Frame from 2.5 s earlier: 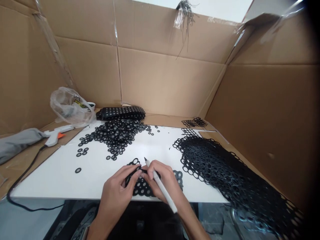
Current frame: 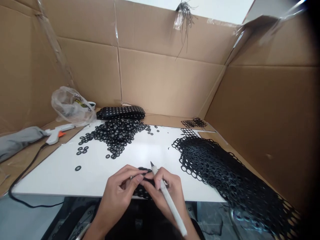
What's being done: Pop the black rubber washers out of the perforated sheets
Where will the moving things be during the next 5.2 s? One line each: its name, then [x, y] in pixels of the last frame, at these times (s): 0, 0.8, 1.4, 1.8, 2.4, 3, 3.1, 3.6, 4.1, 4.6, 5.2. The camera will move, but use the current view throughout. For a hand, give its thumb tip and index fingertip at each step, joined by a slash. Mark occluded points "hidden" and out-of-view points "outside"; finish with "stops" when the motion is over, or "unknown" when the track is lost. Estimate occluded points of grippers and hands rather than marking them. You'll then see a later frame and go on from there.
black perforated rubber sheet: [142, 187] [147, 182] [144, 171] [151, 186] [147, 170] [150, 180] [150, 177] [154, 172] [151, 166] [154, 171] [157, 170]
white craft knife: [169, 199] [177, 194] [173, 189] [178, 190] [173, 185] [174, 194] [174, 190] [178, 181] [172, 189] [179, 186] [183, 178]
left hand: [142, 175]/[146, 177] [147, 178]/[149, 168] [130, 150]/[131, 149] [145, 171]/[150, 160] unknown
right hand: [144, 182]/[158, 190] [151, 180]/[166, 183] [154, 171]/[163, 178] [155, 172]/[167, 179] [154, 171]/[163, 176] [153, 175]/[165, 182] [154, 173]/[164, 180] [156, 169]/[169, 171] [150, 174]/[162, 178] [154, 175]/[167, 177] [160, 163]/[172, 167]

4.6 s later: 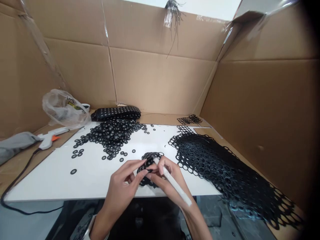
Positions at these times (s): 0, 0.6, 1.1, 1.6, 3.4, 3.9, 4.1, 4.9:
black perforated rubber sheet: [149, 169] [152, 168] [152, 171] [151, 170] [176, 198] [161, 183] [157, 180] [148, 181]
white craft knife: [173, 182] [177, 175] [176, 188] [177, 191] [248, 233] [184, 172] [167, 164] [165, 173]
left hand: [144, 171]/[146, 163] [141, 154]/[141, 148] [150, 161]/[152, 164] [149, 169]/[151, 166] [150, 164]/[148, 160] [143, 159]/[142, 153] [142, 159]/[139, 154] [127, 142]/[129, 145]
right hand: [149, 173]/[161, 174] [154, 161]/[167, 164] [154, 168]/[166, 177] [154, 171]/[166, 184] [214, 207]/[231, 220] [165, 166]/[176, 165] [149, 165]/[159, 159] [150, 165]/[158, 165]

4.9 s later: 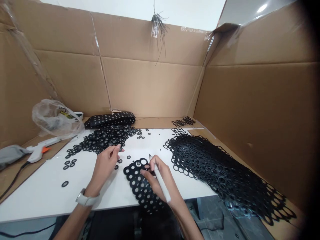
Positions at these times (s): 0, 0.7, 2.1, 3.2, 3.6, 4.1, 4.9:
left hand: [121, 149]/[123, 153] [138, 164]/[139, 171] [123, 154]/[128, 156] [129, 155]/[130, 157] [125, 156]/[126, 154] [135, 164]/[137, 157] [114, 146]/[114, 147]
right hand: [144, 171]/[153, 171] [139, 176]/[153, 174] [141, 177]/[152, 172] [143, 177]/[152, 172] [146, 177]/[152, 172] [148, 174]/[155, 170] [148, 175]/[154, 170]

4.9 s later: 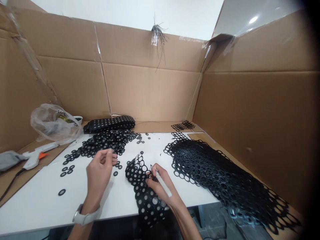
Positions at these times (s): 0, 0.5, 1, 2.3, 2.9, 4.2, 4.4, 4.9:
black perforated rubber sheet: [144, 193] [144, 193] [141, 193] [140, 193] [136, 192] [136, 192] [132, 190] [131, 184]
white craft knife: [162, 181] [161, 182] [158, 186] [157, 189] [153, 189] [158, 192] [153, 198] [153, 191]
left hand: [114, 150]/[114, 152] [135, 170]/[138, 165] [128, 161]/[129, 163] [133, 174]/[137, 167] [118, 154]/[118, 148] [134, 177]/[138, 173] [123, 160]/[126, 168] [122, 170]/[123, 165]
right hand: [148, 181]/[155, 176] [144, 178]/[154, 175] [145, 180]/[152, 178] [142, 178]/[151, 178] [141, 183]/[148, 180] [137, 181]/[150, 182] [134, 181]/[147, 185] [137, 186]/[148, 182]

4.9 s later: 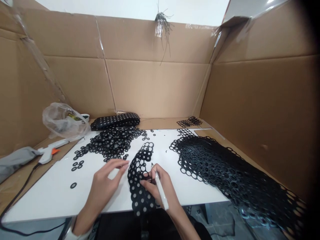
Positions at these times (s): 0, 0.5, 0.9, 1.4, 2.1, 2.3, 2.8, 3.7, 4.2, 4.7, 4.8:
black perforated rubber sheet: [138, 180] [141, 183] [142, 179] [145, 172] [146, 168] [146, 172] [146, 169] [144, 171] [146, 167] [144, 168] [146, 165]
white craft knife: [160, 187] [159, 193] [165, 191] [168, 202] [165, 189] [165, 194] [166, 188] [166, 193] [168, 189] [163, 194] [166, 192]
left hand: [129, 166]/[130, 161] [124, 149]/[127, 152] [135, 174]/[137, 167] [139, 179]/[144, 165] [134, 160]/[134, 156] [138, 165]/[140, 169] [135, 158]/[136, 157] [118, 149]/[120, 150] [137, 172]/[139, 165] [133, 158]/[134, 163] [124, 150]/[126, 152]
right hand: [144, 181]/[155, 178] [144, 182]/[153, 183] [145, 182]/[157, 178] [145, 181]/[159, 185] [148, 172]/[159, 177] [146, 177]/[158, 180] [147, 175]/[160, 177] [144, 178]/[157, 180] [145, 176]/[158, 178] stops

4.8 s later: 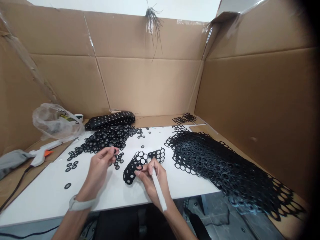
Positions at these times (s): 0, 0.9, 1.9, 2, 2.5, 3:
black perforated rubber sheet: [139, 162] [147, 163] [145, 167] [145, 167] [145, 167] [145, 162]
white craft knife: [158, 187] [167, 184] [169, 187] [168, 189] [167, 187] [161, 184]
left hand: [118, 149]/[120, 151] [138, 177]/[142, 168] [142, 180]/[140, 180] [142, 180]/[140, 180] [141, 179]/[139, 178] [137, 177]/[140, 170]
right hand: [137, 171]/[150, 173] [141, 176]/[155, 175] [147, 184]/[156, 178] [148, 185]/[156, 179] [147, 184]/[155, 178] [141, 178]/[153, 174]

